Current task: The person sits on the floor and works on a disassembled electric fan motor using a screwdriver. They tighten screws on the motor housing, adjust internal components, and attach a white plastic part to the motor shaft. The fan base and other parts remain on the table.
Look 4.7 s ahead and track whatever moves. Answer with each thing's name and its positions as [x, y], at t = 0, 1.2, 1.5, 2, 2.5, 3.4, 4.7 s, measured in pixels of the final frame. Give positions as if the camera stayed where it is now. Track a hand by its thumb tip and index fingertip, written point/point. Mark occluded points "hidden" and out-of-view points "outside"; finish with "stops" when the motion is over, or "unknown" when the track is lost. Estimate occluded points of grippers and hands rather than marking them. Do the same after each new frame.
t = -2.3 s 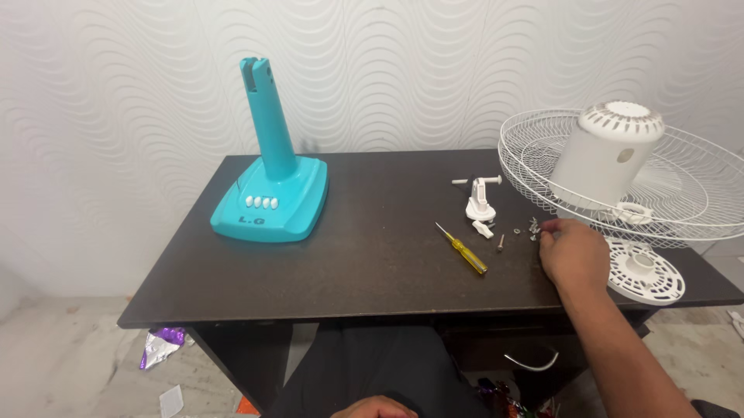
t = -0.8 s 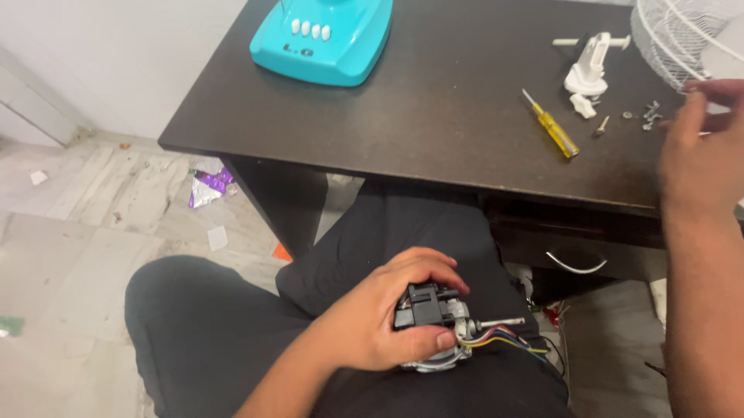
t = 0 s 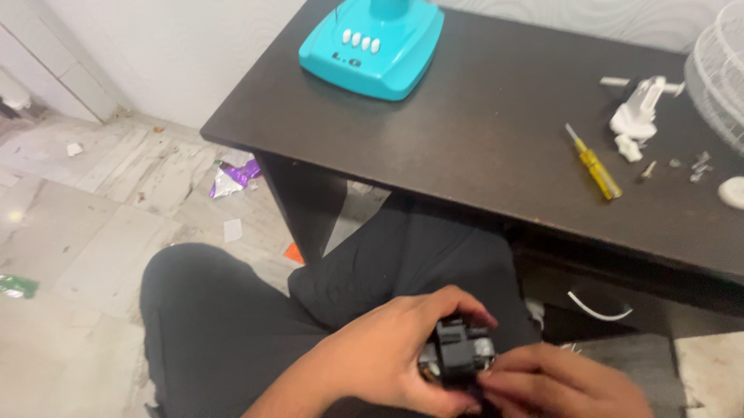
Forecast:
metal fan motor with black gearbox: [456, 354] [454, 351] [454, 350] [458, 343] [457, 345] [456, 346] [287, 82]
left hand: [466, 413]/[481, 323] [468, 405]/[476, 315] [468, 405]/[475, 313] [474, 397]/[476, 304] [476, 413]/[476, 307] [463, 395]/[467, 315] [323, 109]/[274, 35]
right hand: [497, 399]/[498, 382] [488, 390]/[488, 368] [485, 390]/[488, 373] [484, 385]/[485, 368] [484, 387]/[484, 370] [486, 381]/[488, 367] [524, 49]/[538, 25]

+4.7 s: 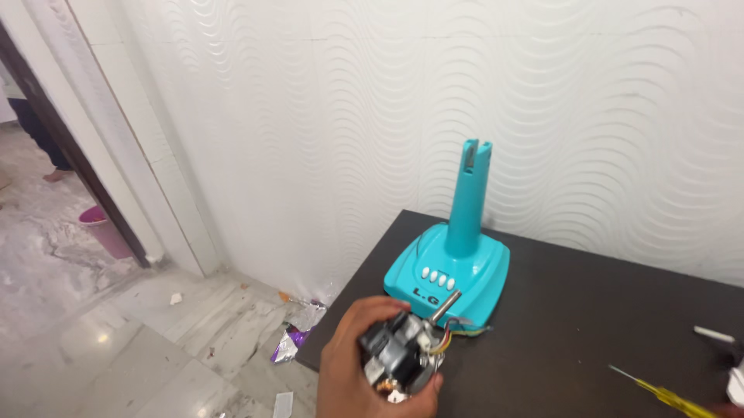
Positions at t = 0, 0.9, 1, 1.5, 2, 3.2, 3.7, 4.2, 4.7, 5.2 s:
metal fan motor with black gearbox: [402, 354] [337, 322] [339, 321] [338, 331] [332, 336] [396, 345] [402, 349] [389, 356] [392, 359] [398, 361]
yellow screwdriver: [668, 398] [406, 287] [406, 295] [407, 297] [405, 263] [477, 411] [485, 403] [488, 414] outside outside
small metal screw: hidden [355, 320] [357, 321] [355, 330] [349, 336] [415, 353] [424, 354] [410, 356] [418, 366] [423, 361]
left hand: [430, 380]/[396, 317] [367, 334]/[326, 289] [369, 334]/[330, 287] [373, 336]/[332, 290] [364, 354]/[320, 319] [416, 355]/[400, 311] [408, 374]/[398, 313] [398, 378]/[371, 320] [411, 377]/[373, 325] [417, 381]/[380, 322]
right hand: [622, 329]/[633, 309] [392, 277]/[382, 232] [383, 278]/[371, 236] [367, 275]/[352, 230] [375, 297]/[363, 264] [495, 392]/[472, 377] [502, 385]/[482, 373] [507, 391]/[487, 381] outside/[477, 402] [497, 417]/[481, 389]

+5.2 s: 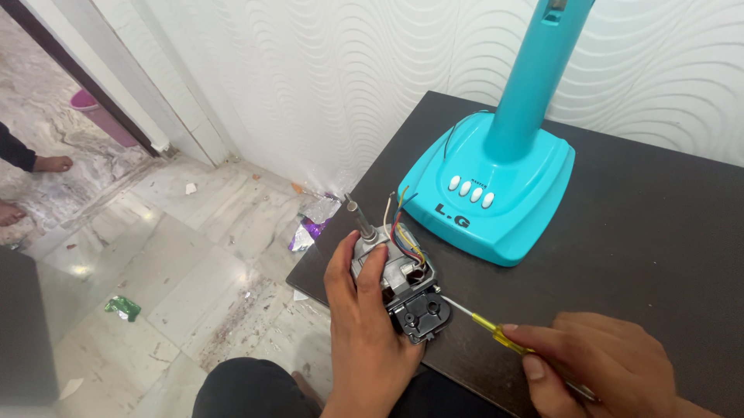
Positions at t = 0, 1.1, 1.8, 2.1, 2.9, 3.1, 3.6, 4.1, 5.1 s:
metal fan motor with black gearbox: [403, 288] [402, 276] [398, 266] [402, 263] [402, 289] [406, 299] stops
yellow screwdriver: [511, 341] [506, 328] [499, 289] [499, 274] [501, 295] [511, 307] [516, 302] [519, 303] [517, 290]
small metal screw: [437, 289] [437, 279] [436, 254] [436, 247] [435, 267] [440, 280] [441, 283] [441, 283] [443, 276]
left hand: [427, 309]/[380, 242] [402, 306]/[374, 244] [425, 307]/[377, 253] [415, 282]/[358, 237] [394, 262]/[403, 244] [391, 281]/[408, 260] [392, 290]/[408, 268] [396, 293]/[411, 272] [385, 305]/[411, 306]
right hand: [527, 356]/[511, 324] [514, 349]/[521, 328] [514, 308]/[509, 282] [520, 280]/[504, 268] [522, 306]/[519, 300] [534, 317]/[530, 294] [526, 317]/[531, 292] [531, 320]/[540, 301] [539, 304]/[524, 273]

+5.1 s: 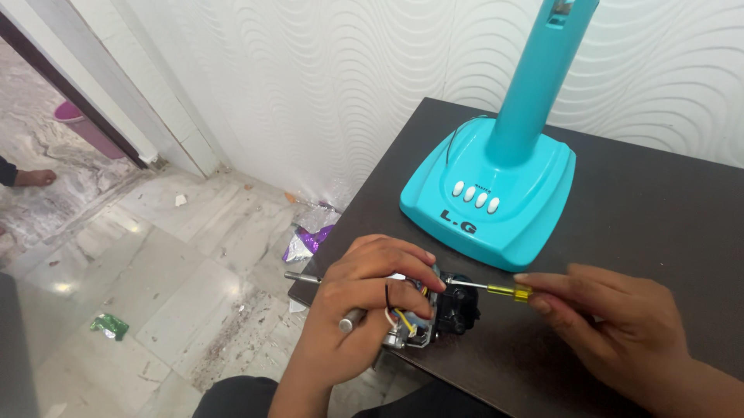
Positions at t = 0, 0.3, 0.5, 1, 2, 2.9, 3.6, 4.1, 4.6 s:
metal fan motor with black gearbox: [418, 311] [417, 311] [416, 310] [417, 313] [429, 326] [427, 332] [434, 326] [453, 328] [460, 337]
yellow screwdriver: [520, 294] [525, 300] [522, 299] [525, 307] [539, 297] [535, 299] [540, 292] [551, 287] [554, 285]
left hand: [394, 313]/[421, 314] [396, 313]/[415, 317] [394, 312]/[412, 319] [396, 322]/[415, 318] [404, 325]/[429, 329] [418, 288]/[431, 298] [428, 279]/[448, 285] [439, 281]/[462, 287] [446, 288]/[470, 296]
right hand: [542, 308]/[526, 277] [537, 321]/[548, 294] [535, 318]/[542, 293] [531, 329]/[546, 300] [534, 307]/[540, 275] [542, 311]/[546, 292] [545, 309]/[555, 285] [561, 301]/[560, 266] [560, 300]/[556, 271]

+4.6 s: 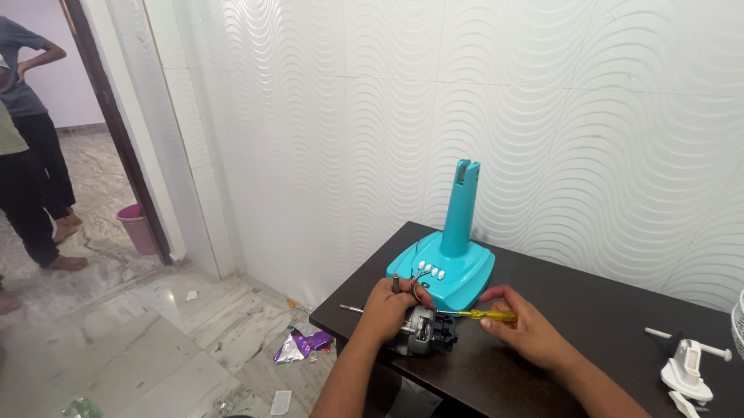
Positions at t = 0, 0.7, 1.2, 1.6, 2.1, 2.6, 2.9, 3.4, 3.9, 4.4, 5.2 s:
metal fan motor with black gearbox: [421, 331] [421, 330] [422, 335] [423, 328] [424, 332] [424, 336] [425, 340] [421, 334] [399, 320] [402, 322] [417, 358]
yellow screwdriver: [480, 315] [482, 314] [478, 318] [473, 317] [471, 322] [470, 332] [470, 337] [465, 332] [526, 289] [532, 306] [557, 337]
left hand: [414, 300]/[427, 305] [415, 299]/[429, 304] [424, 305]/[429, 303] [423, 298]/[429, 295] [422, 301]/[431, 302] [427, 310]/[434, 306] [428, 313]/[435, 308] [423, 309]/[428, 307] [392, 292]/[405, 291] [390, 293]/[403, 293] [405, 318]/[418, 318]
right hand: [483, 322]/[482, 307] [482, 320]/[477, 308] [483, 322]/[479, 317] [479, 315]/[474, 324] [473, 328]/[466, 318] [476, 333]/[461, 337] [477, 327]/[464, 346] [471, 323]/[464, 343] [537, 293]/[526, 286] [533, 320]/[540, 294] [619, 376]/[630, 371]

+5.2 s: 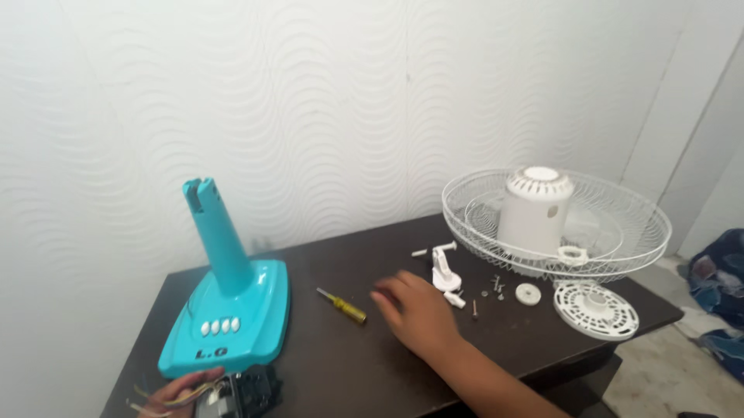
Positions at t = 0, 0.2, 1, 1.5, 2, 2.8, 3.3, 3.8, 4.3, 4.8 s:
metal fan motor with black gearbox: [230, 397] [227, 372] [225, 373] [222, 370] [227, 366] [221, 372] [218, 375] [205, 380] [210, 371] [217, 377]
small metal screw: hidden hidden hidden hidden [500, 280] [494, 282] [496, 283] [437, 307] [357, 339] [247, 383]
left hand: [194, 368]/[211, 356] [183, 368]/[196, 354] [182, 361]/[196, 344] [181, 357]/[196, 342] [185, 355]/[198, 339] [178, 361]/[192, 344] [179, 358]/[195, 343] [162, 368]/[184, 348] [168, 364]/[189, 344] [175, 362]/[196, 346]
right hand: [375, 297]/[380, 286] [466, 282]/[469, 277] [495, 285]/[489, 266] [493, 282]/[491, 270] [495, 282]/[494, 272] [493, 286]/[492, 280] [490, 287]/[494, 283] [487, 287]/[494, 285] [467, 322]/[471, 317] [260, 388]/[252, 375]

